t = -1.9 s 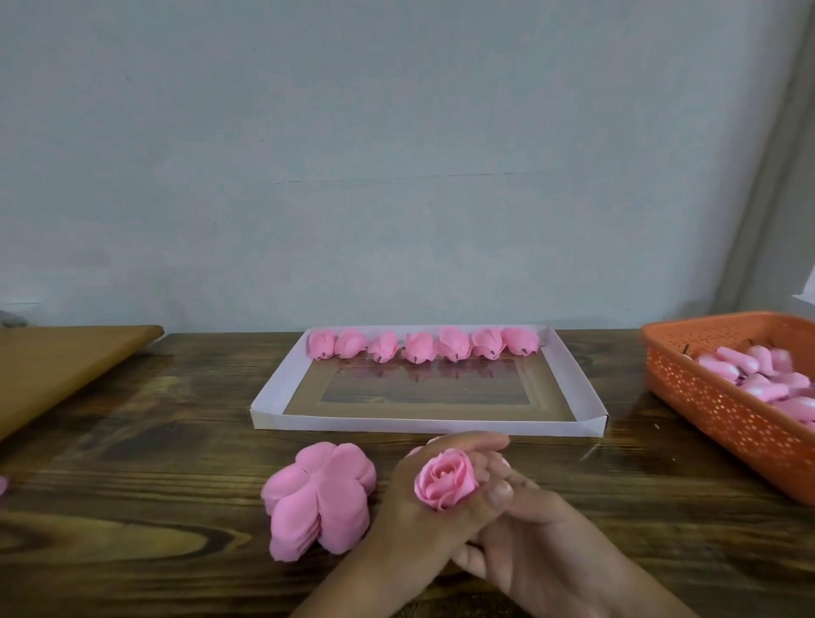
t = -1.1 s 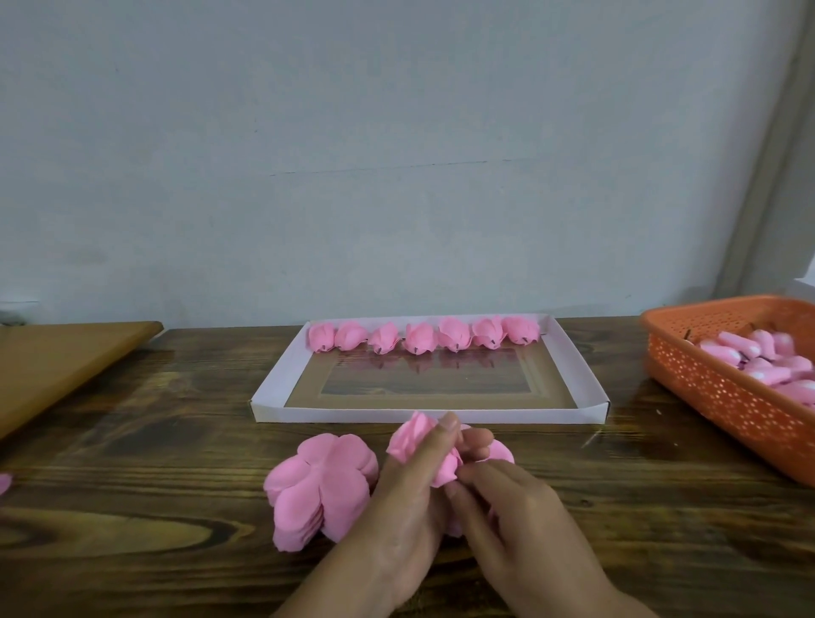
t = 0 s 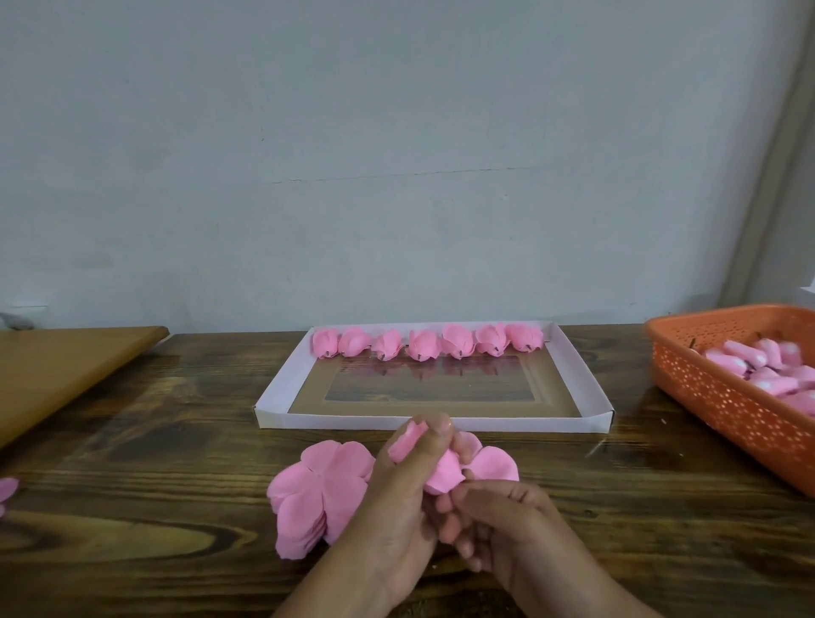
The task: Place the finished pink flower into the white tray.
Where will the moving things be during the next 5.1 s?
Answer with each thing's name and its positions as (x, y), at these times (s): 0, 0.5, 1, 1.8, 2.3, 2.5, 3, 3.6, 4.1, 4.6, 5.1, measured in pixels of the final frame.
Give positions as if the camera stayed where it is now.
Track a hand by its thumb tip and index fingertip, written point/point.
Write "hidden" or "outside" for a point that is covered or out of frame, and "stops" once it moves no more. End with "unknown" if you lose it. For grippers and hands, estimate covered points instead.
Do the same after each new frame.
finished pink rose: (429, 459) (428, 465) (435, 474) (437, 477) (441, 477) (438, 472) (435, 476) (435, 491) (437, 495) (444, 491) (427, 503)
left hand: (455, 418)/(470, 454) (453, 412)/(457, 440) (490, 454)/(468, 447) (479, 452)/(472, 445) (471, 436)/(469, 440) (465, 426)/(459, 431) (456, 422)/(450, 424) (443, 424)/(442, 435) (455, 430)/(450, 424) (463, 430)/(453, 416) (442, 420)/(441, 408)
right hand: (449, 504)/(431, 525) (428, 503)/(433, 485) (450, 494)/(416, 480) (453, 487)/(413, 492) (425, 529)/(440, 456) (421, 513)/(441, 437) (428, 499)/(420, 494) (413, 538)/(412, 460) (427, 507)/(417, 534) (430, 515)/(415, 477) (430, 493)/(412, 491)

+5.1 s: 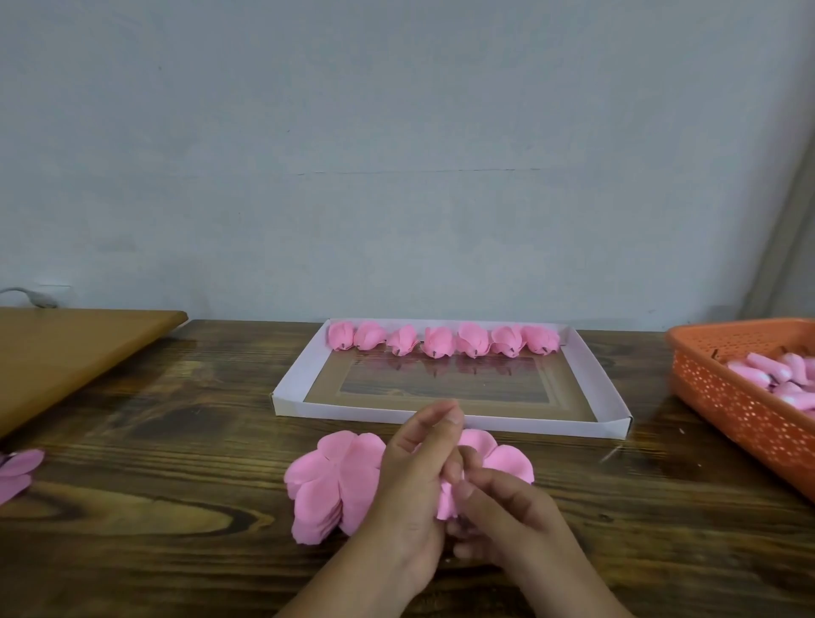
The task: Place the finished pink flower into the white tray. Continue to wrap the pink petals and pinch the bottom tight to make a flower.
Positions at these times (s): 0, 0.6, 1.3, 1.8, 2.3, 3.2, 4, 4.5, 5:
finished pink rose: (447, 497) (484, 448) (498, 429) (386, 312) (340, 348) (335, 352) stops
pink petal sheet: (492, 464) (492, 464) (492, 464) (492, 464) (492, 464) (492, 464) (492, 464) (492, 464) (504, 484)
left hand: (466, 416)/(462, 404) (465, 402)/(463, 383) (509, 451)/(497, 421) (390, 323)/(388, 314) (338, 357)/(328, 362) (332, 352)/(313, 353) (380, 338)/(399, 329) (454, 444)/(458, 433) (455, 449)/(456, 411)
right hand: (450, 488)/(432, 485) (493, 467)/(462, 447) (511, 454)/(475, 439) (503, 445)/(484, 430) (486, 490)/(476, 456) (511, 474)/(487, 451) (557, 433)/(544, 421) (563, 442)/(554, 420) (563, 439)/(555, 419)

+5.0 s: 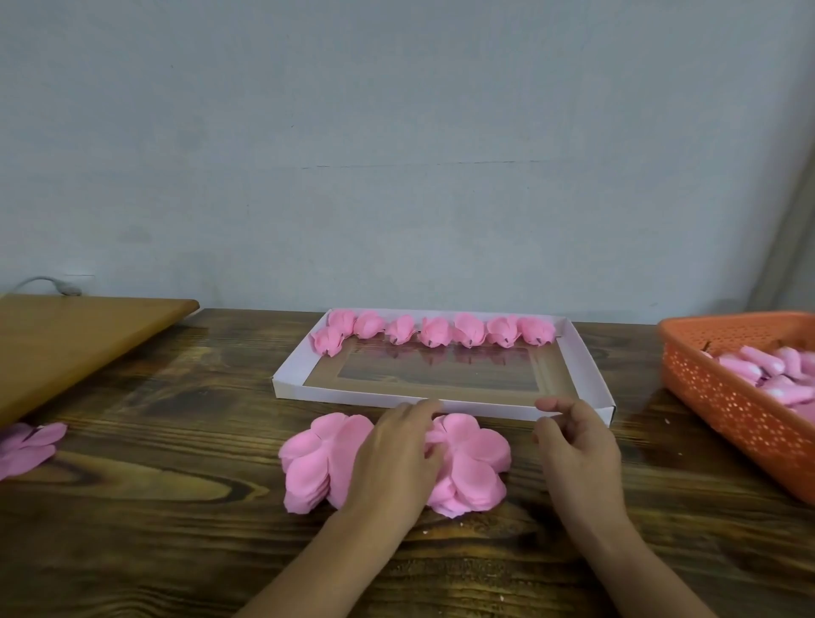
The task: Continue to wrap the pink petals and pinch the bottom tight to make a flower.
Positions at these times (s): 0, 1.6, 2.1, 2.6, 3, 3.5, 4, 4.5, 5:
pink petal sheet: (465, 457) hidden hidden (417, 416) (432, 422) (439, 431) (449, 441) (454, 444) (463, 437)
pink foam bud with stem: hidden hidden hidden (485, 418) (475, 441) (478, 441) (475, 438) (477, 424) (493, 414)

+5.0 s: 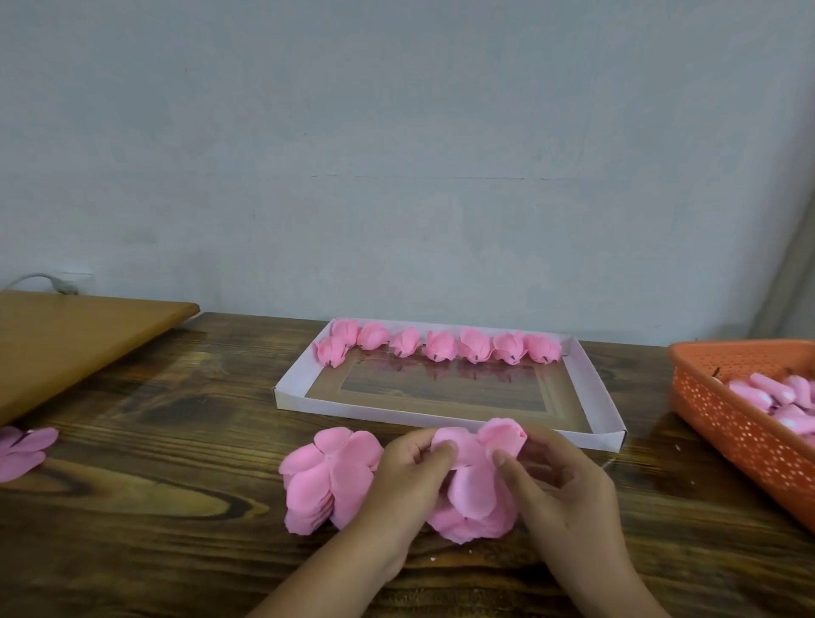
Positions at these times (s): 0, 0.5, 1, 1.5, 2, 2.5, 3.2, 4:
pink petal sheet: (478, 461) (476, 468) (493, 464) (492, 463) (484, 475) (458, 450) (490, 453) (496, 451)
pink foam bud with stem: (506, 437) (494, 450) (500, 440) (496, 438) (487, 444) (451, 419) (481, 438) (489, 438)
left hand: (453, 446)/(473, 442) (461, 427)/(481, 439) (471, 453)/(485, 430) (481, 438)/(496, 422) (491, 446)/(502, 437) (454, 416)/(464, 427) (487, 436)/(498, 436) (501, 458)/(504, 437)
right hand: (493, 464)/(494, 440) (484, 471)/(480, 447) (493, 466)/(485, 430) (492, 466)/(482, 432) (488, 464)/(478, 438) (469, 495)/(455, 472) (496, 465)/(492, 462) (494, 455)/(496, 447)

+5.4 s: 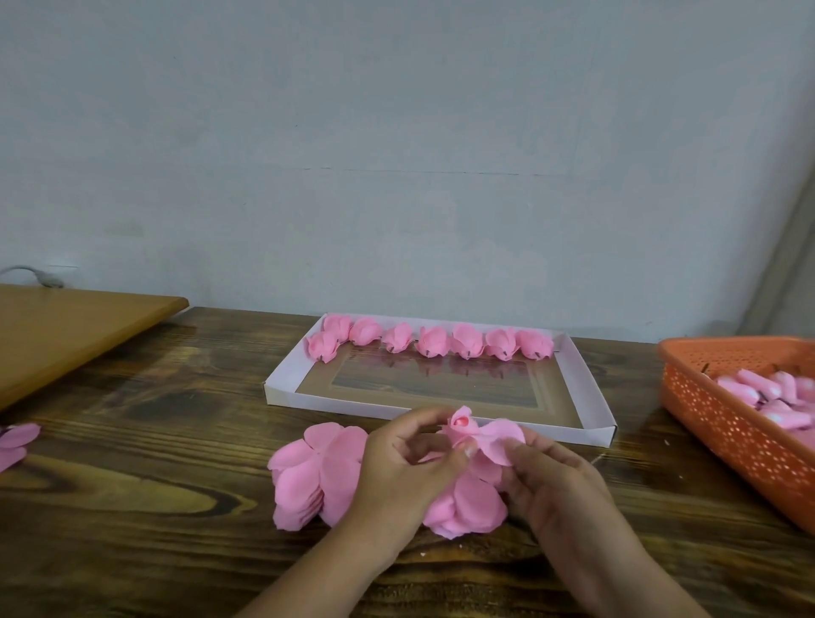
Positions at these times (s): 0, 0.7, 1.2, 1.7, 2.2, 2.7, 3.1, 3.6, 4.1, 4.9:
pink petal sheet: (484, 442) (475, 449) (481, 453) (488, 449) (488, 446) (483, 444) (470, 447) (466, 449) (477, 443) (489, 436)
pink foam bud with stem: (462, 423) (476, 439) (480, 445) (481, 447) (474, 446) (474, 441) (453, 446) stops
left hand: (475, 450)/(469, 413) (488, 450)/(483, 423) (486, 461)/(484, 424) (491, 463)/(487, 424) (513, 474)/(496, 422) (472, 441)/(484, 421) (476, 453)/(480, 432) (469, 436)/(478, 433) (483, 447)/(484, 420) (480, 454)/(465, 399)
right hand: (499, 453)/(486, 439) (489, 448)/(486, 458) (488, 458)/(480, 444) (483, 467)/(467, 426) (487, 455)/(470, 432) (499, 444)/(469, 425) (486, 437)/(453, 432) (477, 465)/(464, 437) (478, 467)/(482, 437) (481, 459)/(495, 408)

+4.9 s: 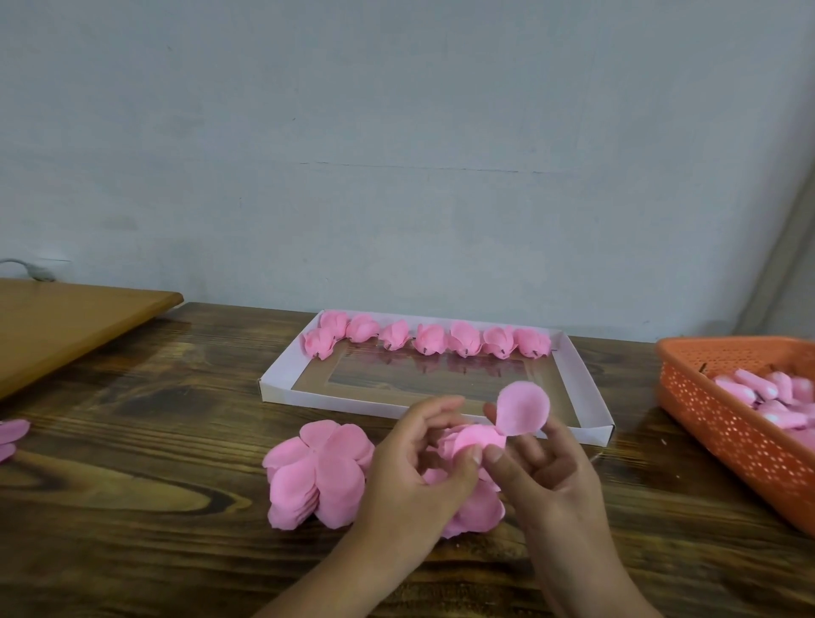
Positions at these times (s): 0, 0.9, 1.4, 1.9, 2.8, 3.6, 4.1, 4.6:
pink petal sheet: (488, 435) (477, 446) (481, 447) (472, 457) (462, 462) stops
left hand: (479, 453)/(464, 397) (478, 460)/(475, 401) (458, 436)/(473, 415) (463, 438)/(475, 425) (452, 430)/(471, 427) (455, 434)/(474, 430) (472, 446)/(478, 435) (471, 442)/(483, 436)
right hand: (480, 458)/(494, 407) (483, 457)/(477, 413) (496, 456)/(480, 419) (479, 459)/(464, 425) (470, 469)/(457, 437) (469, 471)/(474, 462) (468, 465)/(480, 458) (465, 459)/(466, 445)

